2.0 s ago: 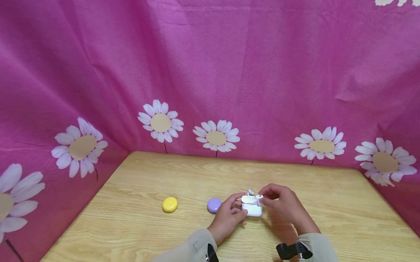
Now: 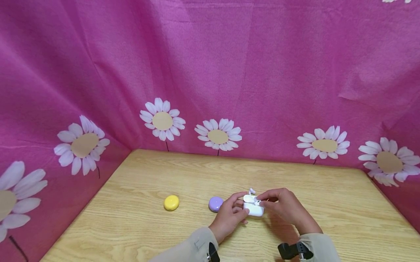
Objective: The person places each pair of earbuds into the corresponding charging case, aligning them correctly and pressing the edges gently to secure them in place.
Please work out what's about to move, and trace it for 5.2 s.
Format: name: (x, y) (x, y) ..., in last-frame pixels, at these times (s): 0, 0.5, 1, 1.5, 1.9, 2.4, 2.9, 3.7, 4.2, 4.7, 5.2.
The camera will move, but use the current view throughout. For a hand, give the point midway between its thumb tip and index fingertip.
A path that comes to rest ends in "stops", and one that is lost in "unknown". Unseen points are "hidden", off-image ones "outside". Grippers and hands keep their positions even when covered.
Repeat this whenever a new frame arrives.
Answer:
right hand: (259, 198) (259, 198) (259, 198) (259, 198) (260, 199) (260, 198) (260, 198) (265, 192) (262, 190) (258, 185) (254, 186)

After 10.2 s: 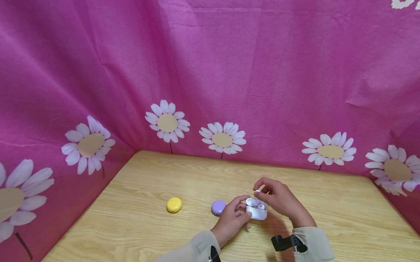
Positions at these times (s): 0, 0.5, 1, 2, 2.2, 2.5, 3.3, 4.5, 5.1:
white earbud: (257, 191) (258, 192) (256, 193) (255, 201) (254, 201) (254, 202) stops
right hand: (255, 189) (255, 191) (254, 192) (254, 201) stops

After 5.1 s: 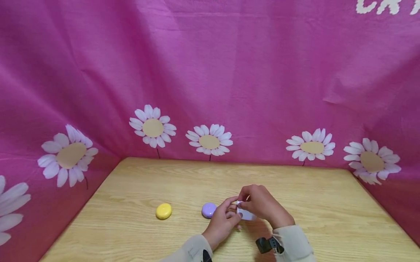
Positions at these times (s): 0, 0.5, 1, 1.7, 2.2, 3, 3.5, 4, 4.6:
white earbud: (241, 204) (241, 205) (239, 204) hidden hidden (243, 206) (243, 206) (247, 211) (248, 211)
left hand: (243, 202) (243, 202) (243, 202) (243, 202) (242, 202) (242, 203) (243, 203) (244, 207) (247, 212)
right hand: (241, 200) (243, 202) (242, 201) (241, 201) (241, 202) (261, 197) (256, 208) (259, 211) (261, 213)

